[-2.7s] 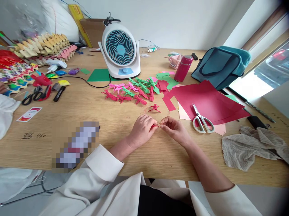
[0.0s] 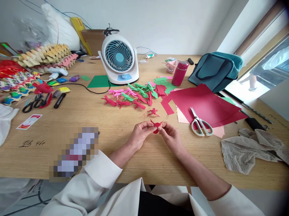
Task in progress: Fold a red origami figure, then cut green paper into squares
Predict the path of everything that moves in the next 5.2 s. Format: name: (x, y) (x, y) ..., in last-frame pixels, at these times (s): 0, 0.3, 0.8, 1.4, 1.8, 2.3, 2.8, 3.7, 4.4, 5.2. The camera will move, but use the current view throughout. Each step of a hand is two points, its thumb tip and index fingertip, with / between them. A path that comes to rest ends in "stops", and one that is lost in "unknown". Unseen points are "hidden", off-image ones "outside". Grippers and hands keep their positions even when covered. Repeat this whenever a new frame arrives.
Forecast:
right hand: (158, 127)/(159, 129) (159, 125)/(160, 128) (159, 126)/(160, 127) (160, 129)/(159, 127) (160, 128)/(158, 124) (159, 131)/(154, 127) (159, 131)/(154, 126) (158, 131)/(154, 125) (159, 132)/(156, 128) (158, 131)/(158, 127)

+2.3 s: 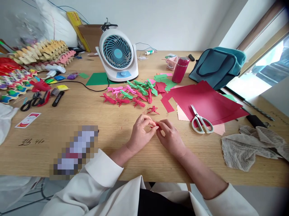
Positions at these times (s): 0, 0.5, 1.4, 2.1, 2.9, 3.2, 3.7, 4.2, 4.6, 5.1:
red origami figure: (158, 125) (158, 125) (158, 125) (160, 129) (160, 127) (160, 126) (165, 121) (166, 117) (167, 121) (167, 123)
left hand: (157, 126)/(156, 127) (157, 126)/(156, 127) (156, 125)/(155, 129) (158, 128)/(156, 125) (157, 126)/(153, 122) (157, 126)/(153, 123) (153, 111)/(157, 110) (157, 111)/(161, 110) (165, 120)/(161, 118) (162, 123)/(163, 121)
right hand: (158, 129)/(154, 124) (159, 129)/(154, 124) (158, 129)/(154, 123) (158, 130)/(156, 126) (158, 129)/(158, 125) (158, 129)/(159, 127) (164, 124)/(164, 122) (166, 120)/(167, 120) (165, 123)/(166, 121) (165, 124)/(165, 123)

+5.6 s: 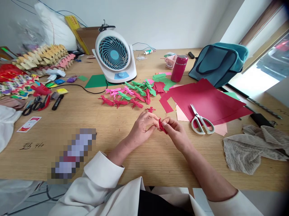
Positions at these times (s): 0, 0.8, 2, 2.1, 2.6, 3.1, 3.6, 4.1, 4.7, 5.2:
red origami figure: (161, 125) (161, 125) (162, 129) (162, 129) (162, 130) (161, 131) (160, 128) stops
right hand: (162, 122)/(162, 126) (161, 123)/(163, 122) (162, 126)/(162, 127) (162, 127)/(162, 128) (160, 128)/(162, 128) (160, 127)/(163, 129) (160, 127)/(161, 127) (160, 126)/(162, 125) (161, 126)/(163, 126) (162, 127)/(163, 127)

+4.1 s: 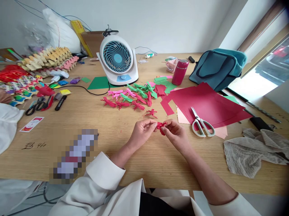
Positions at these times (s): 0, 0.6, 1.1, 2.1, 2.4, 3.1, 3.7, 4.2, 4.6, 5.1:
left hand: (158, 124)/(160, 127) (160, 127)/(160, 126) (160, 127)/(159, 128) (160, 129)/(158, 130) (158, 129)/(158, 130) (155, 129)/(157, 131) (157, 128)/(157, 131) (158, 127)/(155, 131) (158, 125)/(157, 131) (158, 126)/(158, 128)
right hand: (162, 128)/(163, 127) (163, 128)/(164, 127) (164, 129)/(165, 129) (161, 132)/(162, 132) (161, 130)/(161, 131) (159, 131)/(159, 131) (158, 131)/(160, 131) (159, 130)/(160, 130) stops

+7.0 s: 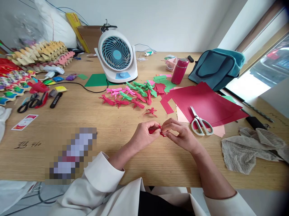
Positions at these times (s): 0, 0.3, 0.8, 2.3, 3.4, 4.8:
red origami figure: (160, 129) (161, 128) (163, 128) (159, 131) (161, 122) (161, 127)
left hand: (159, 130)/(160, 133) (161, 130)/(161, 132) (163, 131)/(163, 131) (158, 131)/(160, 133) (151, 116)/(153, 116) (157, 124)/(157, 127)
right hand: (165, 133)/(161, 134) (163, 131)/(164, 128) (164, 129)/(165, 128) (160, 129)/(164, 131) (160, 125)/(164, 129) (159, 126)/(161, 128)

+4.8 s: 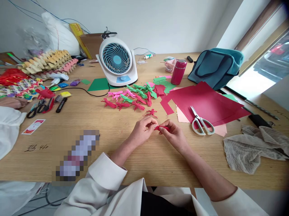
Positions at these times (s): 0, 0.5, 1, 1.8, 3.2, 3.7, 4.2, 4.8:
left hand: (157, 125)/(157, 127) (157, 125)/(157, 128) (157, 124)/(155, 126) (153, 119)/(154, 123) (156, 125)/(158, 124) (156, 123)/(155, 126) (153, 119)/(156, 122) (148, 115)/(155, 114)

